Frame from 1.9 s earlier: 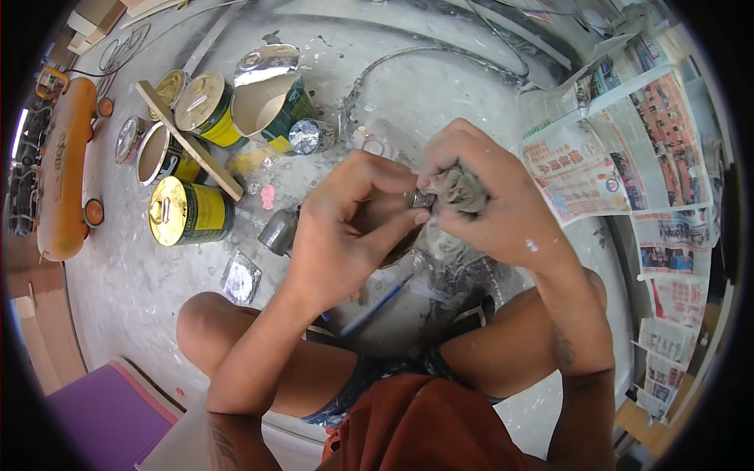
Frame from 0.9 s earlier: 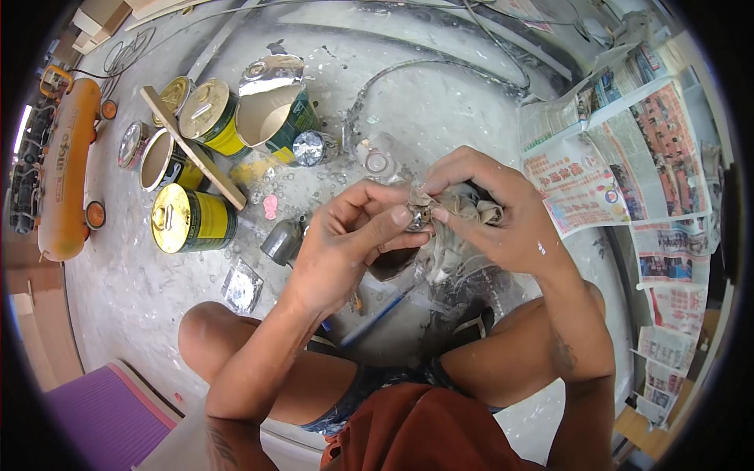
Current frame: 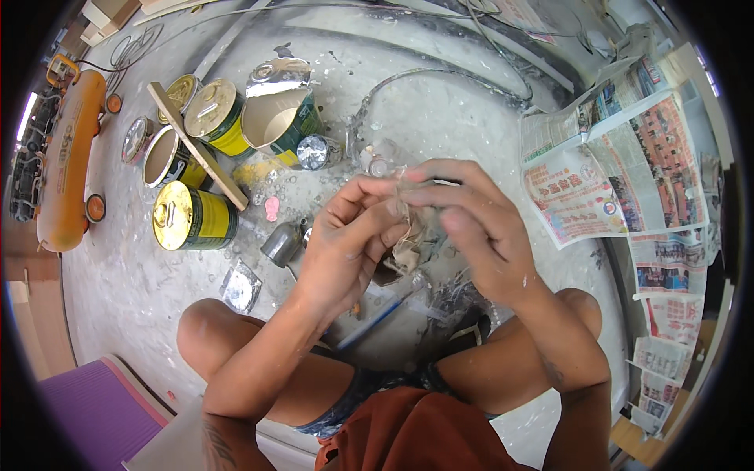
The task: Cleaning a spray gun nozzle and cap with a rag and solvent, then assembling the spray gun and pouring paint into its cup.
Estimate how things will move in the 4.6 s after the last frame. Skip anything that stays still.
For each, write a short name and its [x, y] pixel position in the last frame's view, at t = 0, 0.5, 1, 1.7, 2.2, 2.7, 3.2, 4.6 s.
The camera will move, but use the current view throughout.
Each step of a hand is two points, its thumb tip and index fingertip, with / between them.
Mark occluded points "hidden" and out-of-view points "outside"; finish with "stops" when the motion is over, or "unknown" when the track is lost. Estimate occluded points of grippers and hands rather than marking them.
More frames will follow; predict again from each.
small metal spray gun air cap: [404, 211] [419, 211] [415, 210] [409, 201] [389, 224] [377, 215] hidden [421, 228]
stained gray-green rag: [422, 230] [441, 247] [444, 219] [453, 227] [446, 189] [437, 221] [398, 205] [445, 221]
left hand: [389, 203]/[397, 184] [404, 215]/[402, 198] [396, 203]/[402, 188] [384, 190]/[396, 182] [431, 225]/[421, 212] [380, 197]/[397, 176] [392, 191]/[396, 176] [410, 219]/[408, 209]
right hand: [440, 227]/[418, 192] [444, 201]/[443, 192] [444, 187]/[438, 168] [471, 157]/[467, 147] [486, 149]/[479, 141] [449, 181]/[438, 164] [435, 221]/[417, 184] [450, 221]/[441, 198]

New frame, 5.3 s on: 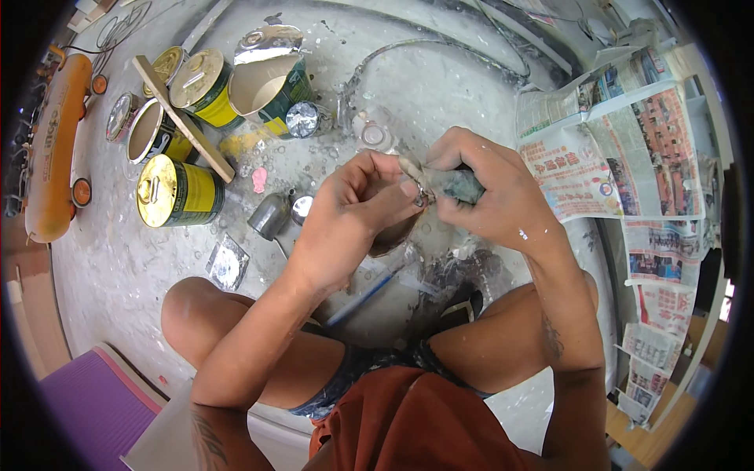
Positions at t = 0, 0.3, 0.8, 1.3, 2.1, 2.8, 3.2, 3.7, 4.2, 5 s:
small metal spray gun air cap: [422, 194] [428, 192] [421, 172] [415, 180] [421, 188] [425, 187] [430, 186] [431, 195] [427, 191] [470, 397]
stained gray-green rag: [450, 188] [440, 183] [461, 161] [422, 152] [426, 162] [445, 189] [459, 186] [455, 196] [470, 179] [499, 188]
left hand: [412, 180]/[406, 174] [414, 181]/[411, 174] [402, 169]/[413, 149] [416, 191]/[407, 172] [417, 183]/[416, 170] [409, 178]/[412, 169] [412, 183]/[413, 176] [411, 182]/[411, 174] [407, 182]/[408, 173] [437, 394]/[470, 346]
right hand: [446, 187]/[447, 160] [447, 183]/[449, 158] [479, 155]/[477, 117] [431, 164]/[438, 144] [432, 179]/[430, 144] [449, 181]/[442, 144] [456, 177]/[448, 142] [461, 183]/[444, 146] [478, 161]/[469, 130] [530, 169]/[510, 132]

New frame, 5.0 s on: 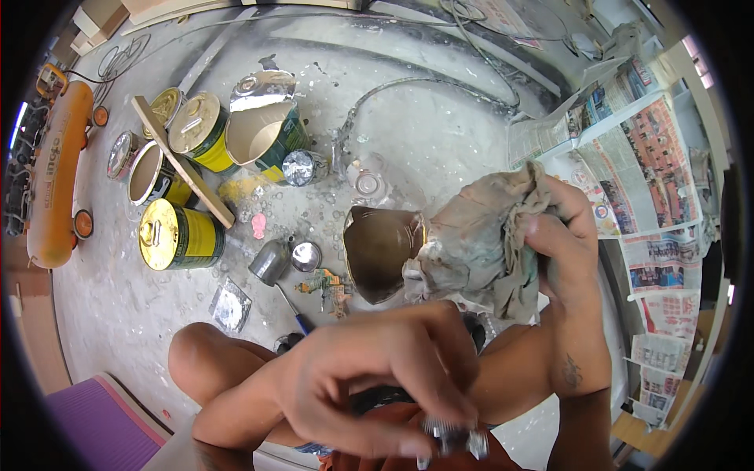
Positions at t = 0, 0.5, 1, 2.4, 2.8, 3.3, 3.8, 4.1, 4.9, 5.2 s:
small metal spray gun air cap: [452, 439] [400, 290] [417, 281] [388, 280] [398, 260] [401, 236] [401, 230] [403, 232] [407, 235] [414, 245]
stained gray-green rag: [485, 241] [488, 227] [514, 239] [397, 247] [426, 269] [441, 261] [461, 243] [412, 231] [432, 248] [439, 247]
left hand: [424, 437]/[452, 397] [365, 280]/[398, 248] [383, 275]/[407, 240] [371, 221]/[400, 232] [371, 213]/[392, 212] [382, 208]/[401, 220] [380, 216]/[388, 214] [384, 221]/[398, 225] [387, 221]/[404, 227] [394, 228]/[413, 233]
right hand: [515, 221]/[495, 185] [524, 200]/[499, 163] [505, 272]/[494, 203] [431, 261]/[411, 234] [426, 259]/[418, 230] [439, 249]/[444, 231] [474, 187]/[452, 170] [440, 234]/[427, 191] [428, 233]/[435, 209] [433, 238]/[442, 210]

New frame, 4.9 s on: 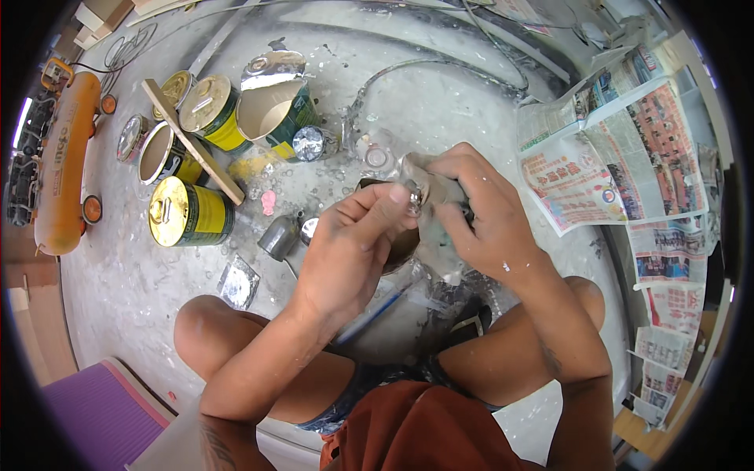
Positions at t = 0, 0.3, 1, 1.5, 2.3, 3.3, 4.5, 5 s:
small metal spray gun air cap: [413, 199] [421, 208] [412, 196] [418, 203] [419, 211] [405, 203] [414, 211] [418, 216]
stained gray-green rag: [438, 212] [445, 212] [477, 141] [434, 212] [431, 215] [414, 201] [427, 204] [430, 206]
left hand: [394, 185]/[411, 192] [401, 191]/[420, 198] [389, 182]/[409, 187] [397, 190]/[417, 189] [402, 197]/[412, 207] [388, 189]/[408, 189] [398, 195]/[417, 198] [412, 201]/[420, 212]
right hand: [434, 198]/[441, 173] [440, 204]/[448, 174] [496, 145]/[478, 127] [436, 191]/[427, 164] [441, 199]/[434, 179] [421, 201]/[409, 168] [440, 205]/[430, 179] [441, 205]/[439, 184]

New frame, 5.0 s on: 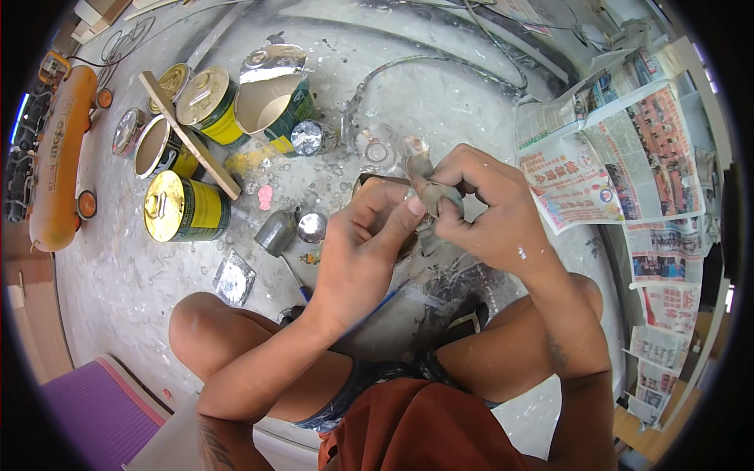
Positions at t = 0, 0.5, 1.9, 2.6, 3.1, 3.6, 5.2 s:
small metal spray gun air cap: [423, 212] [413, 191] [416, 191] [425, 202] [409, 177] [418, 189] [422, 199]
stained gray-green rag: [435, 203] [453, 148] [478, 157] [448, 228] [444, 202] [432, 227] [443, 226]
left hand: [418, 197]/[424, 208] [391, 178]/[414, 184] [408, 189]/[420, 190] [417, 207]/[415, 192] [406, 191]/[400, 174] [415, 202]/[410, 185] [421, 213]/[421, 196]
right hand: [446, 201]/[444, 180] [486, 158]/[477, 141] [511, 146]/[498, 113] [444, 195]/[453, 190] [459, 154]/[466, 153] [442, 192]/[457, 178] [440, 166]/[445, 165]

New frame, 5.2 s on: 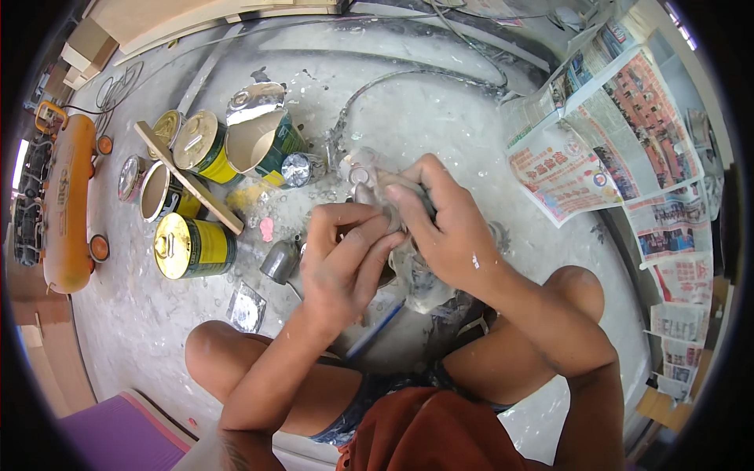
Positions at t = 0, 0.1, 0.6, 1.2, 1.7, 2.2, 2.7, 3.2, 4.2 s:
stained gray-green rag: [415, 241] [408, 245] [421, 239] [380, 203] [381, 204] [379, 197] [372, 198] [364, 190] [397, 219]
left hand: [392, 232]/[389, 216] [389, 229]/[383, 216] [392, 229]/[384, 212] [385, 223]/[390, 212] [393, 223]/[390, 208] [405, 229]/[403, 217] [382, 214]/[389, 212] [394, 215]/[389, 206] [389, 222]/[380, 210]
right hand: [403, 186]/[411, 183] [398, 198]/[406, 192] [403, 181]/[404, 177] [394, 203]/[375, 174] [409, 196]/[390, 155] [398, 165]/[386, 151] [403, 198]/[384, 164] [412, 195]/[385, 156] [411, 202]/[389, 173]

